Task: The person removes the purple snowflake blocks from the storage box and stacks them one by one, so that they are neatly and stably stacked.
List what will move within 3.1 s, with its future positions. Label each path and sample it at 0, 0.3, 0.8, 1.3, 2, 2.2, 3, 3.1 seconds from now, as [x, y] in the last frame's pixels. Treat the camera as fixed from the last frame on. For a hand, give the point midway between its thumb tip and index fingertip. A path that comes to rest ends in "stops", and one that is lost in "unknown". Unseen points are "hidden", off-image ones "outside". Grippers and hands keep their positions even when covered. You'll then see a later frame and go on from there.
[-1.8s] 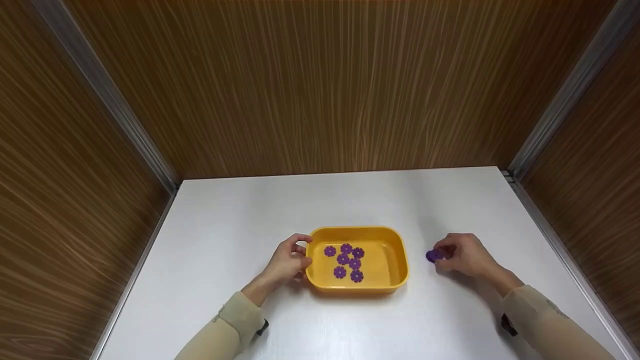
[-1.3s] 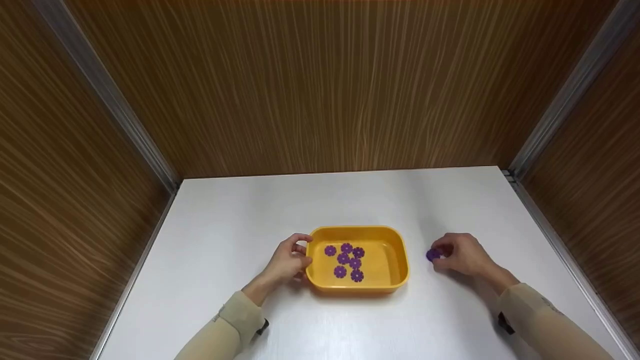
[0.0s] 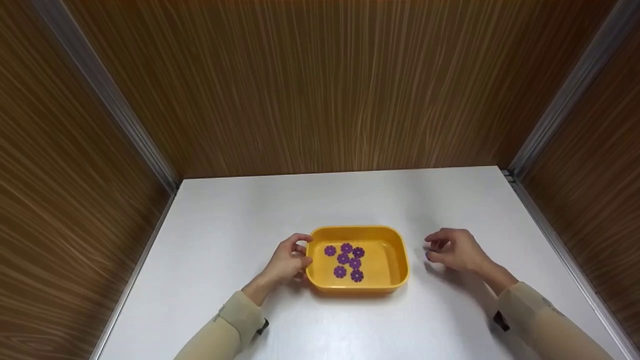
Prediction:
right hand: [430, 247] [419, 241] [395, 238] [380, 242] [367, 248] [365, 249] [364, 256] [365, 257]

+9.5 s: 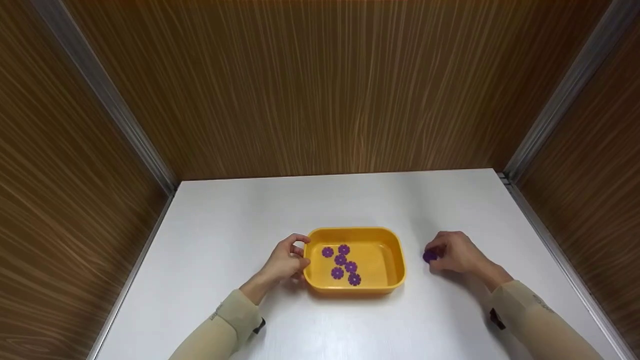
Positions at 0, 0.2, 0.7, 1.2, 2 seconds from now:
right hand: [433, 257] [433, 257] [432, 255] [427, 245] [397, 250]

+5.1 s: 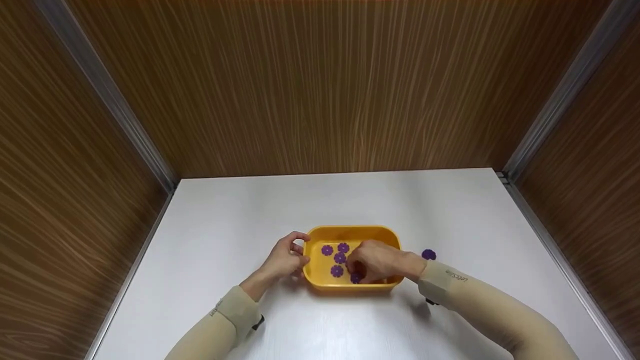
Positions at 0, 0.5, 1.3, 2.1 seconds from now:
purple snowflake block: [356, 277] [354, 274] [362, 258] [381, 247]
right hand: [358, 277] [359, 271] [368, 252] [388, 241]

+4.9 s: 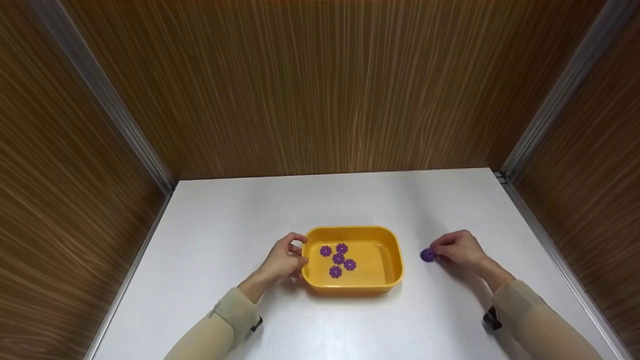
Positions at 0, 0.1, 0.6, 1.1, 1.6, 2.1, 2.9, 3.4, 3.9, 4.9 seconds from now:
right hand: [437, 247] [437, 247] [437, 246] [434, 244] [415, 240] [390, 243] [360, 258] [354, 263] stops

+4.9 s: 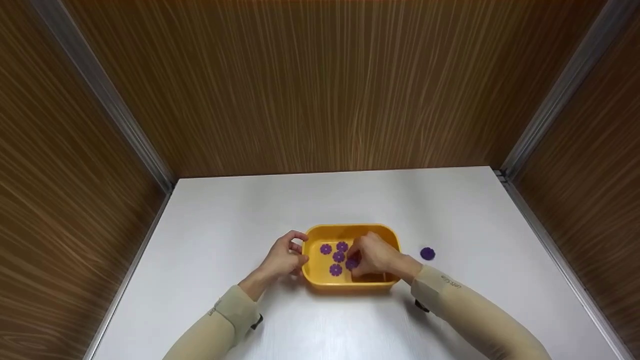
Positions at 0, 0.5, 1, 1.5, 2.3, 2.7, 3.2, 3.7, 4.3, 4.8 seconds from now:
purple snowflake block: [352, 264] [358, 259] [370, 253] [386, 248] [411, 244] [421, 243] [433, 244] [431, 250] stops
right hand: [351, 263] [360, 258] [373, 253] [390, 247] [414, 242] [424, 243] [436, 243] [433, 249] stops

